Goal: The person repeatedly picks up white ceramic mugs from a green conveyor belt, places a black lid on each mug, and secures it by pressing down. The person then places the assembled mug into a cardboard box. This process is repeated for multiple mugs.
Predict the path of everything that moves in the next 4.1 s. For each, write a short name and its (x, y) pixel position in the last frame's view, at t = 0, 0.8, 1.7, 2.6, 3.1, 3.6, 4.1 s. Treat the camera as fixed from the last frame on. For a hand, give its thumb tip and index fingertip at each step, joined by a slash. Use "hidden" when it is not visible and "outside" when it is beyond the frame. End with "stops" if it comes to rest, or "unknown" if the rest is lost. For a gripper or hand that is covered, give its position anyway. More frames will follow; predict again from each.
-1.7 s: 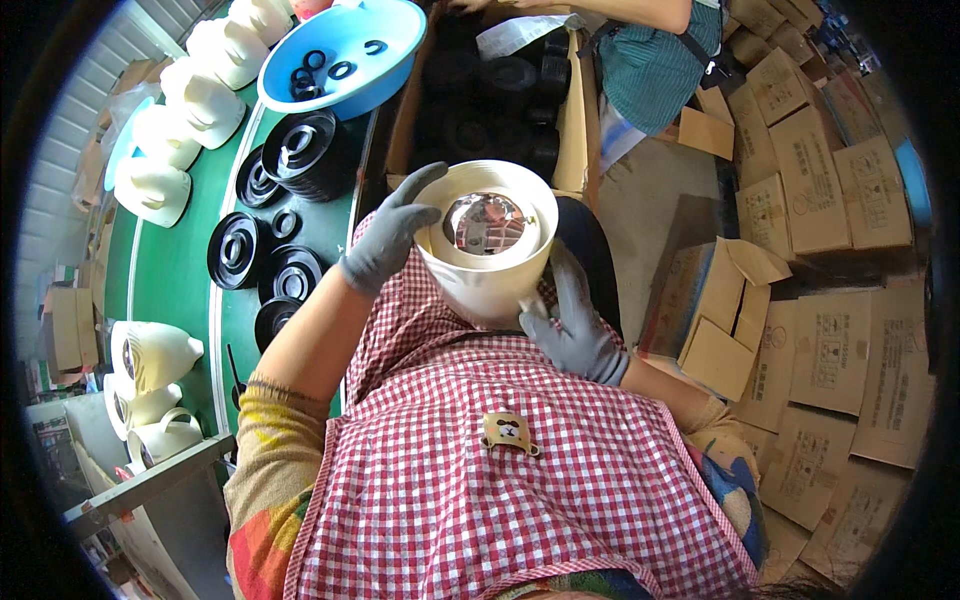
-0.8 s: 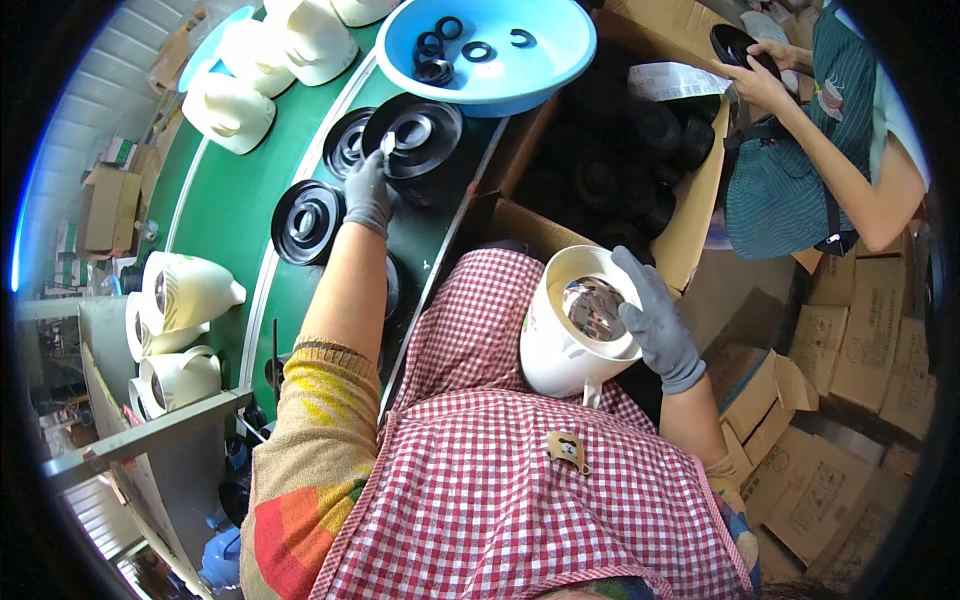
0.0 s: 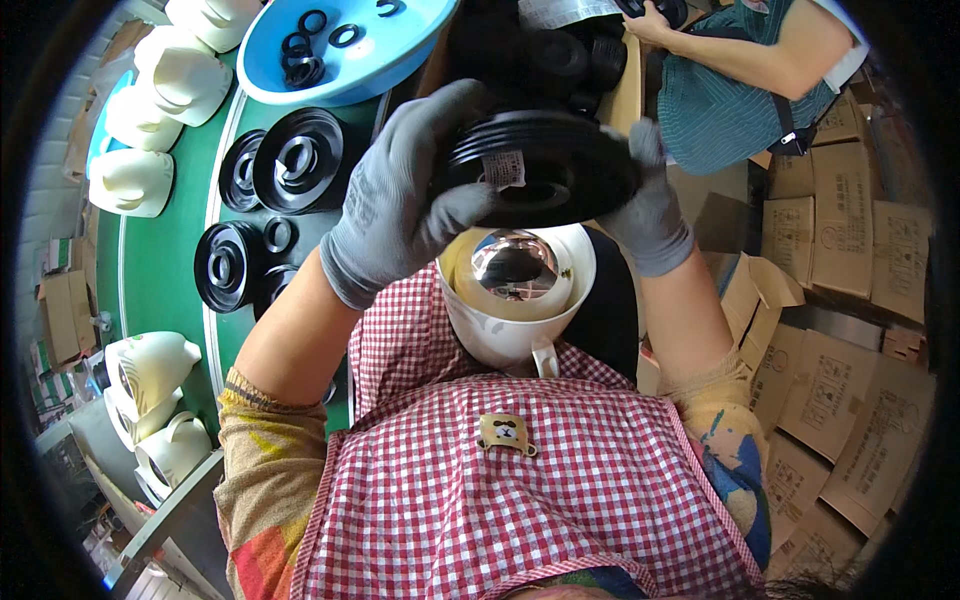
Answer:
white jug with handle: (518, 297) (507, 324) (513, 326) (515, 330) (497, 344) (490, 360) (521, 351)
black round lid: (533, 168) (516, 248) (518, 243) (520, 250) (497, 292) (515, 292) (529, 276)
left hand: (490, 194)/(470, 91) (475, 246)/(493, 236) (480, 263)/(493, 233) (482, 192)/(498, 173) (544, 207)/(552, 200) (562, 218)/(562, 209) (563, 204)/(563, 188)
right hand: (634, 128)/(553, 135) (567, 236)/(558, 253) (567, 296)/(548, 236) (588, 237)/(551, 157) (519, 326)/(457, 275) (520, 360)/(455, 302) (513, 358)/(447, 297)

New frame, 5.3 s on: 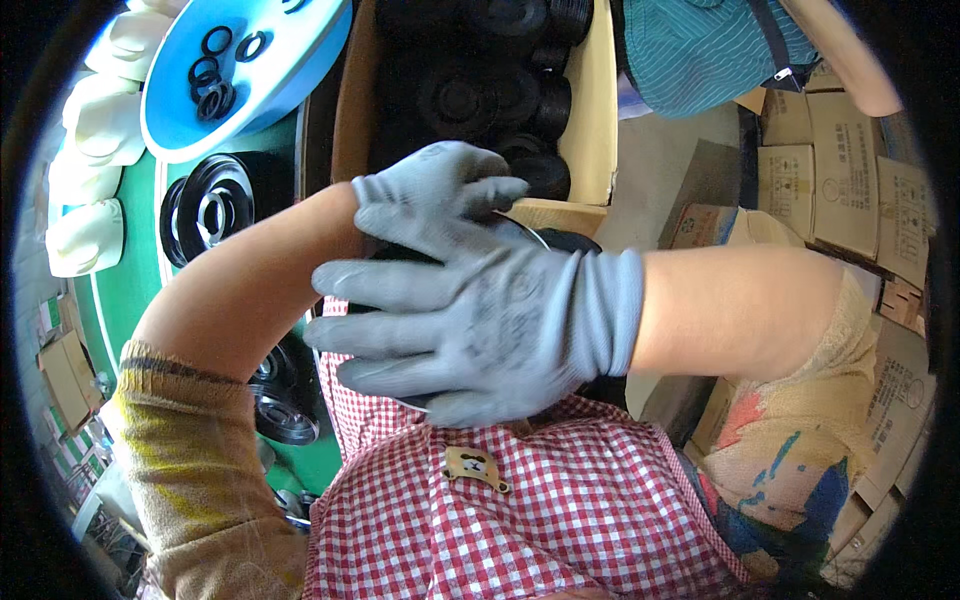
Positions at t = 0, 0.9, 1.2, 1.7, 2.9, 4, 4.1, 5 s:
white jug with handle: (450, 397) (452, 391) (465, 408) (447, 408) hidden (146, 418) (96, 378) (92, 282)
black round lid: (458, 312) (489, 343) (480, 363) (472, 338) (482, 317) hidden hidden hidden
left hand: (519, 197)/(503, 193) (495, 268)/(516, 243) (522, 255)/(532, 238) (515, 243)/(514, 221) (552, 248)/(527, 234) (184, 497)/(166, 449) (136, 438)/(124, 406) (138, 395)/(120, 402)
right hand: (449, 413)/(376, 360) (457, 426)/(433, 364) (521, 427)/(450, 388) (493, 428)/(421, 391) (434, 435)/(367, 401) (372, 341)/(298, 259) (394, 269)/(356, 215) (484, 247)/(470, 219)

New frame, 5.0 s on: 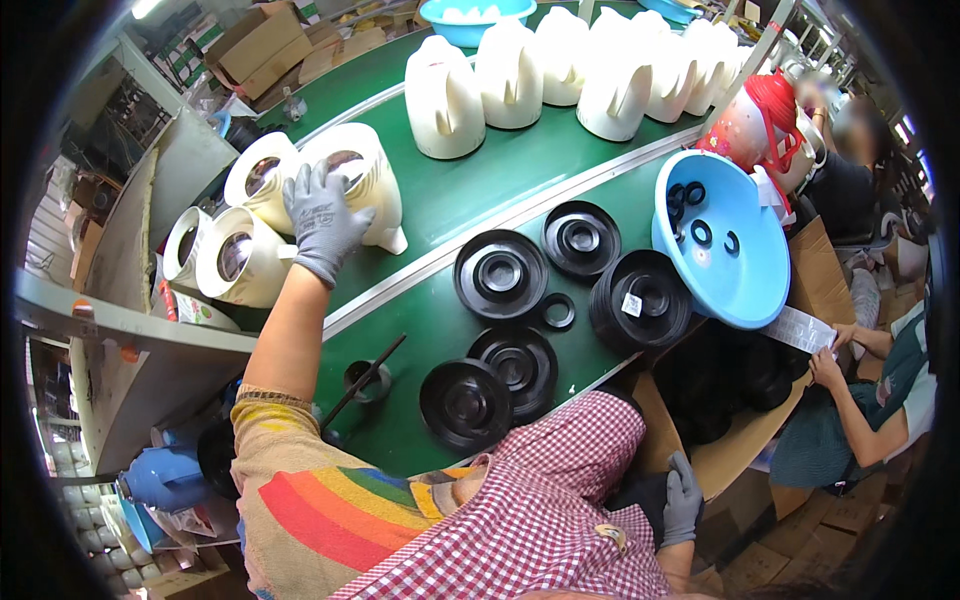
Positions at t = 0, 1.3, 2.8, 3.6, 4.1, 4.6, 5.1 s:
white jug with handle: (357, 180) (672, 547) (704, 524) (704, 524) (687, 538) (681, 536) (677, 537)
black round lid: (646, 297) (646, 297) (703, 322) (742, 469) (706, 502) stops
left hand: (366, 204)/(347, 173) (666, 524)/(690, 487) (652, 353)/(674, 352) (731, 452)/(741, 439) (703, 473)/(703, 478) (695, 478)/(698, 482) (689, 487)/(695, 487)
right hand: (669, 474)/(674, 454) (717, 540)/(722, 508) (737, 488)/(761, 461) (754, 496)/(757, 468) (724, 519)/(710, 504) (716, 512)/(705, 508) (711, 499)/(701, 499)

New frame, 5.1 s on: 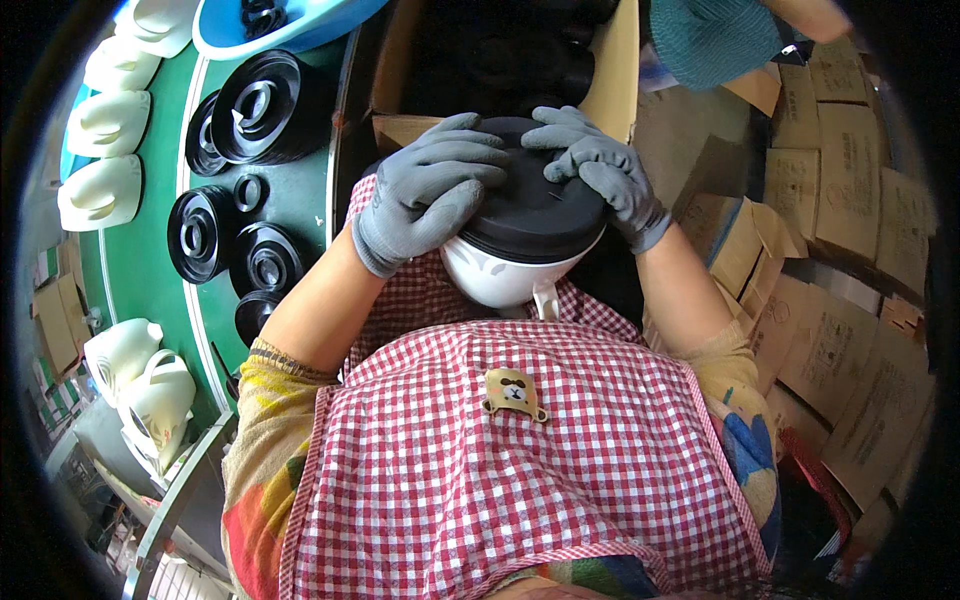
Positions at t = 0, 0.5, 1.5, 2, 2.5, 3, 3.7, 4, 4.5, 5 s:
white jug with handle: (514, 273) (531, 280) (502, 263) (508, 304) (504, 312) (501, 320) (490, 320) (484, 320) (497, 331) (501, 316)
black round lid: (523, 187) (542, 188) (505, 178) (525, 217) (561, 213) (503, 233) (536, 203) (512, 226) (504, 234) (511, 221)
left hand: (471, 191)/(495, 178) (494, 212)/(513, 185) (465, 125)/(485, 100) (550, 143)/(560, 131) (602, 170)/(579, 147) (576, 156)/(573, 141) (578, 166)/(566, 145) (559, 135)/(558, 144) (548, 151)/(541, 150) (555, 141)/(569, 128)
right hand: (567, 163)/(551, 174) (555, 142)/(533, 90) (547, 222)/(488, 109) (540, 313)/(460, 234) (465, 374)/(401, 297) (540, 320)/(466, 245) (488, 350)/(428, 287) (516, 329)/(444, 273) (563, 306)/(467, 250) (567, 312)/(488, 229)

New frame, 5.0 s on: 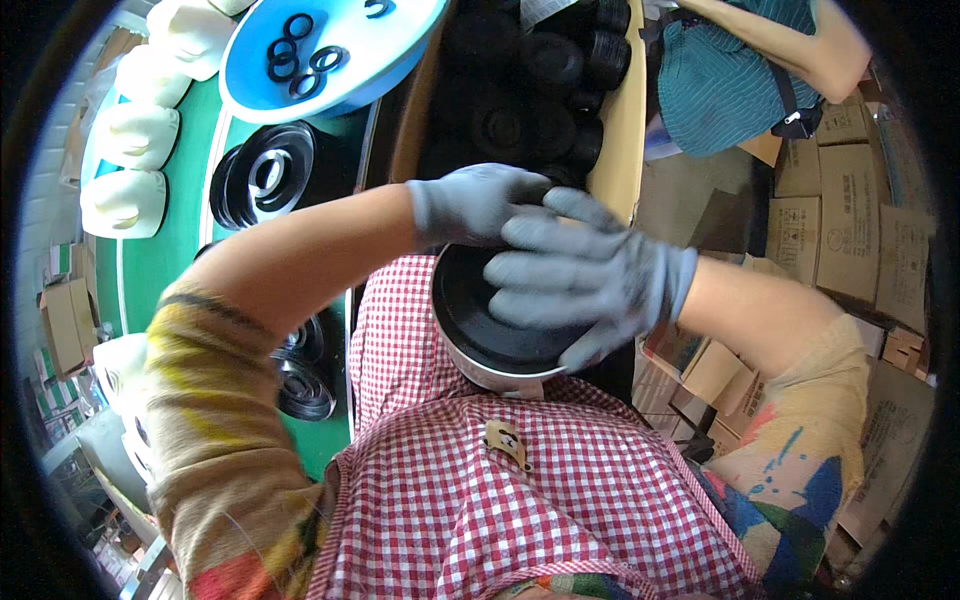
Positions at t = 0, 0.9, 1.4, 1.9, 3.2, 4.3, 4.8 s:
white jug with handle: (502, 378) (542, 297) (328, 317) (162, 118) (176, 97) stops
black round lid: (510, 303) (567, 267) hidden hidden hidden hidden hidden
white jug with handle: (120, 364) (120, 364) (120, 364) (120, 364) (94, 327) (493, 315) (496, 305)
left hand: (549, 225)/(562, 210) (412, 230)/(421, 219) (263, 403)/(276, 336) (156, 137)/(151, 138) (103, 347)/(92, 346) (420, 307)/(416, 255) (426, 274)/(434, 219)
right hand: (555, 375)/(492, 314) (596, 242)/(572, 201) (550, 263)/(538, 190) (522, 246)/(509, 222) (509, 274)/(498, 242) (558, 362)/(576, 303) (578, 340)/(597, 300)

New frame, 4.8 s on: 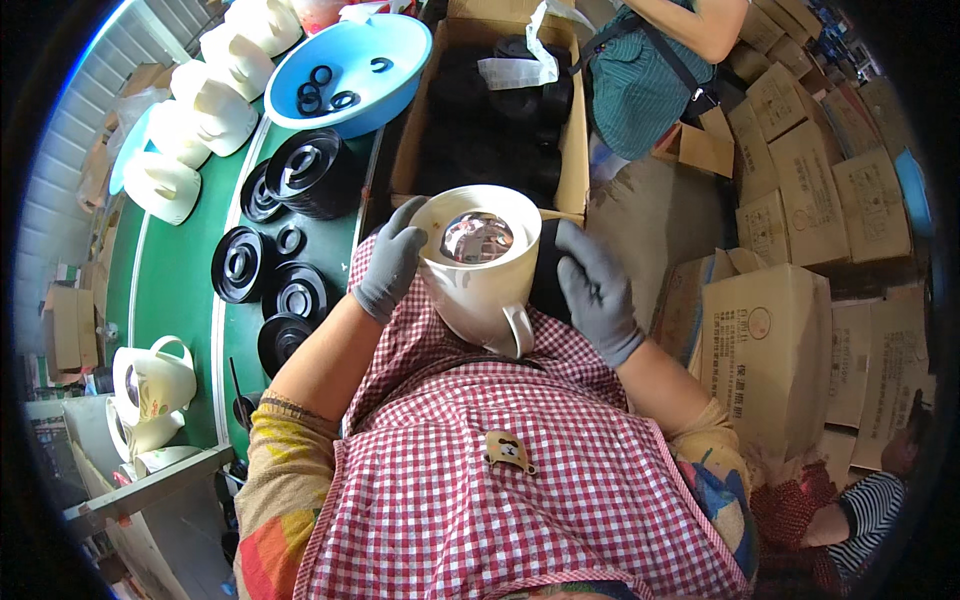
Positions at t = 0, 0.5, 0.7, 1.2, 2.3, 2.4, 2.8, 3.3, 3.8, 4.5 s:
white jug with handle: (480, 267) (477, 259) (473, 245) (471, 226) (473, 254) (473, 255) (470, 260) (504, 241) (509, 245) (476, 284)
black round lid: (305, 163) (305, 163) (305, 163) (311, 138) (476, 209) (476, 210) (476, 215) (489, 212) (485, 203) (477, 218)
left hand: (420, 237)/(428, 202) (404, 214)/(396, 186) (311, 198)/(293, 171) (283, 189)/(293, 169) (433, 198)/(458, 201) (434, 202)/(458, 204) (437, 214)/(459, 214) (513, 255)/(501, 170) (488, 253)/(483, 161) (475, 190)/(488, 190)
right hand: (552, 270)/(560, 225) (501, 242)/(485, 210) (502, 235)/(491, 205) (501, 152)/(494, 110) (525, 200)/(506, 204) (523, 203)/(506, 207) (518, 204)/(508, 217) (520, 170)/(482, 170) (520, 186)/(502, 163) (502, 229)/(450, 192)

